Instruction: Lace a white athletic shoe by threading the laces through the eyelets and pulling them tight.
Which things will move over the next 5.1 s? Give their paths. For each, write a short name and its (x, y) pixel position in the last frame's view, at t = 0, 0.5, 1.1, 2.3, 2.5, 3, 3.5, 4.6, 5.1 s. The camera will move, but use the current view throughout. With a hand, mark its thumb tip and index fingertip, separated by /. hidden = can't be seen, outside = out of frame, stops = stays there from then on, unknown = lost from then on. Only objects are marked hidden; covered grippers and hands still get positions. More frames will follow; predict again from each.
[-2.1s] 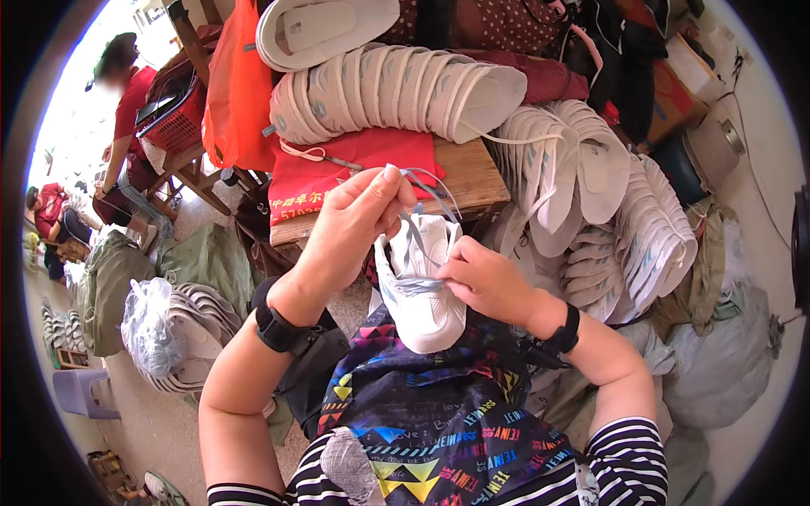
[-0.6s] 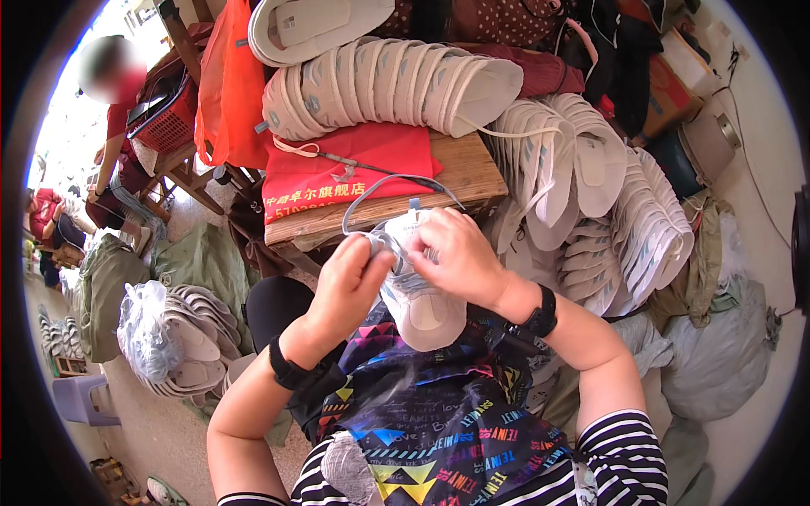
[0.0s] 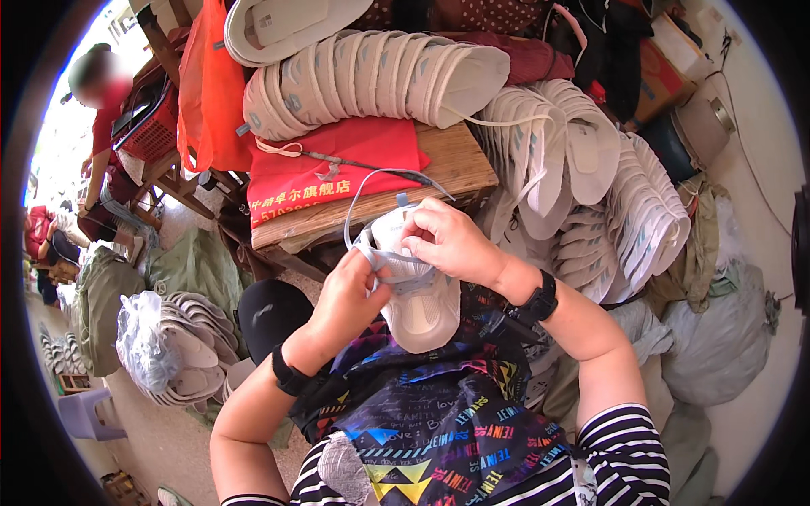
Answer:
light blue shoelace: (400, 263) (403, 265) (395, 282) (412, 273) (412, 276) (412, 280) (415, 279) (414, 273) (407, 278)
left hand: (392, 286)/(381, 275) (375, 255)/(371, 274) (344, 164)/(387, 209) (195, 264)/(200, 252) (320, 251)/(334, 249) (375, 277)/(384, 290) (382, 275)/(373, 282) (390, 259)/(378, 263) (374, 252)/(376, 257)
right hand: (408, 243)/(410, 237) (415, 247)/(415, 240) (405, 285)/(402, 239) (613, 194)/(603, 194) (486, 240)/(474, 239) (446, 263)/(453, 266) (449, 269)/(450, 259) (425, 250)/(436, 250) (425, 246)/(425, 240)

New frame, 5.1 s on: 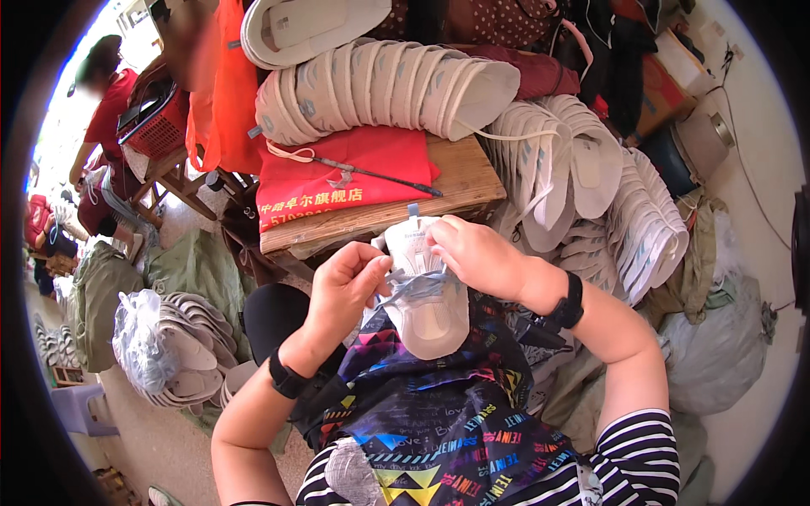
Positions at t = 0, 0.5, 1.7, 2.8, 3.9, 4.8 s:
light blue shoelace: (416, 286) (406, 288) (407, 286) (427, 285) (423, 281) (430, 275)
left hand: (385, 260)/(387, 265) (390, 288)/(394, 282) (391, 294)/(395, 273) (404, 269)/(399, 269) (405, 269)/(400, 264) (411, 293)/(401, 284)
right hand: (434, 256)/(435, 249) (420, 282)/(417, 273) (415, 258)/(406, 240) (442, 268)/(443, 262) (437, 269)/(442, 260) (461, 215)/(459, 216)

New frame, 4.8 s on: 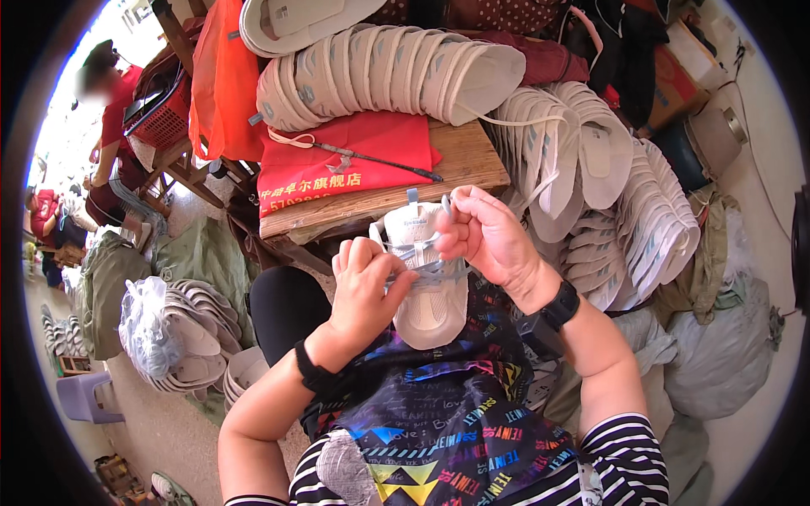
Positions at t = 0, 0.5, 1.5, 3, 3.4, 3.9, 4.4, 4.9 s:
left hand: (408, 282)/(398, 272) (401, 287)/(389, 280) (305, 234)/(301, 234) (390, 261)/(384, 249) (380, 258)/(374, 252) (380, 278)/(372, 274) (282, 266)/(287, 261) (213, 280)/(212, 270)
right hand: (459, 201)/(457, 203) (683, 155)/(685, 157) (440, 281)/(442, 266) (435, 250)/(444, 245) (445, 243)/(457, 247) (442, 254)/(453, 255) (504, 259)/(502, 262) (629, 270)/(628, 261)

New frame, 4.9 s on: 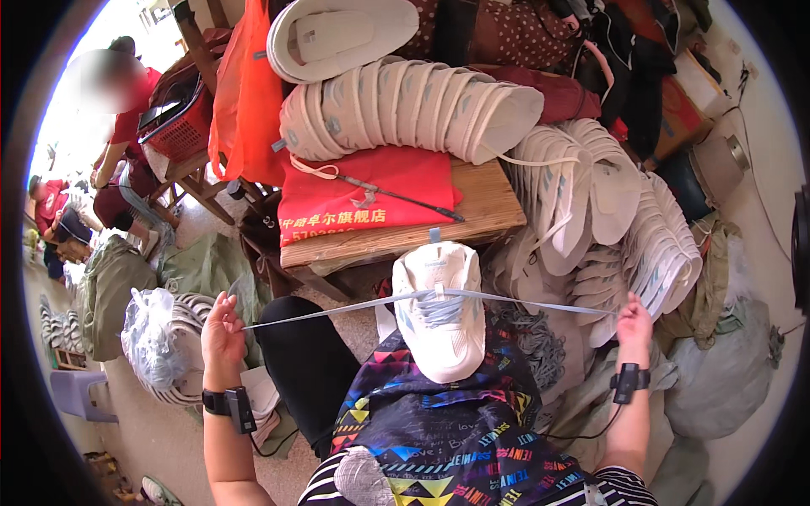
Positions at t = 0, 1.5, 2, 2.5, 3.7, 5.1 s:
left hand: (226, 300)/(225, 289) (402, 299)/(401, 311) (397, 300)/(404, 285) (413, 291)/(407, 291) (349, 281)/(357, 292) (297, 250)/(312, 250)
right hand: (631, 301)/(631, 293) (470, 294)/(468, 288) (472, 290)/(465, 274) (449, 278)/(459, 282) (568, 205)/(559, 200) (521, 246)/(518, 243)

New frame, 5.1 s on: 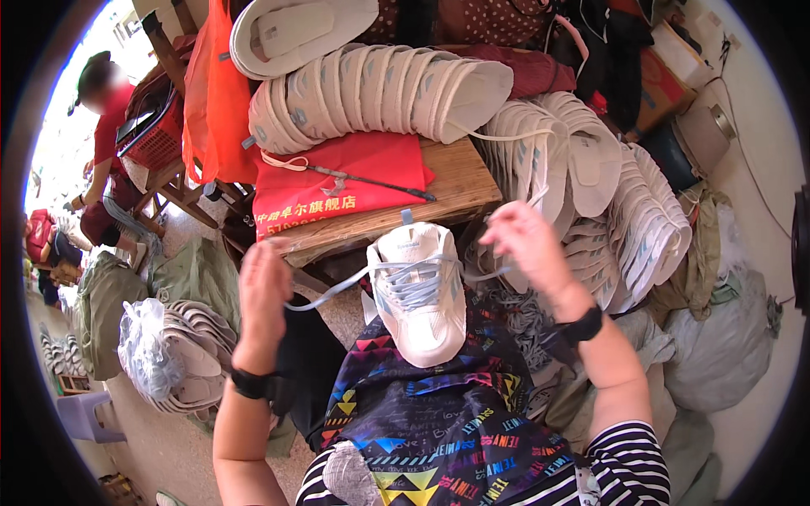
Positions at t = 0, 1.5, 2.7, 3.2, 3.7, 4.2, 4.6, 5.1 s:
left hand: (270, 246)/(286, 244) (371, 277)/(377, 258) (339, 214)/(357, 208) (347, 259)/(351, 257) (360, 267)/(358, 255) (378, 267)/(383, 249) (367, 269)/(378, 252) (386, 263)/(381, 261)
right hand: (496, 222)/(494, 219) (449, 255)/(439, 236) (433, 186)/(416, 192) (464, 238)/(454, 227) (450, 254)/(455, 245) (446, 258)/(437, 236) (437, 253)/(434, 239) (441, 255)/(436, 246)

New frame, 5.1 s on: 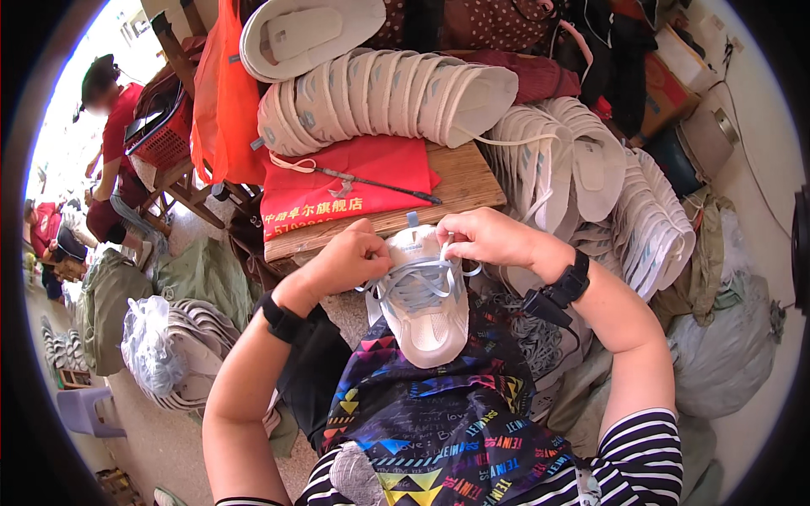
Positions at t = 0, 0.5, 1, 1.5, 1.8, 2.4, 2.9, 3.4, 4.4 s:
white athletic shoe upper: (373, 307) (373, 307) (373, 307) (386, 327) (338, 336) (285, 345) (427, 243) (429, 282) (412, 290)
left hand: (393, 262)/(388, 260) (341, 253)/(345, 251) (350, 307)/(345, 310) (379, 307)/(377, 296) (312, 315)/(316, 298) (245, 309)/(237, 302) (307, 216)/(332, 214) (404, 225)/(389, 204) (376, 244)/(367, 227)
right hand: (448, 255)/(443, 246) (419, 202)/(424, 208) (449, 223)/(432, 242) (455, 228)/(444, 242) (450, 228)/(458, 227) (310, 399)/(291, 369) (458, 214)/(427, 207) (470, 228)/(483, 221) (526, 312)/(525, 315)

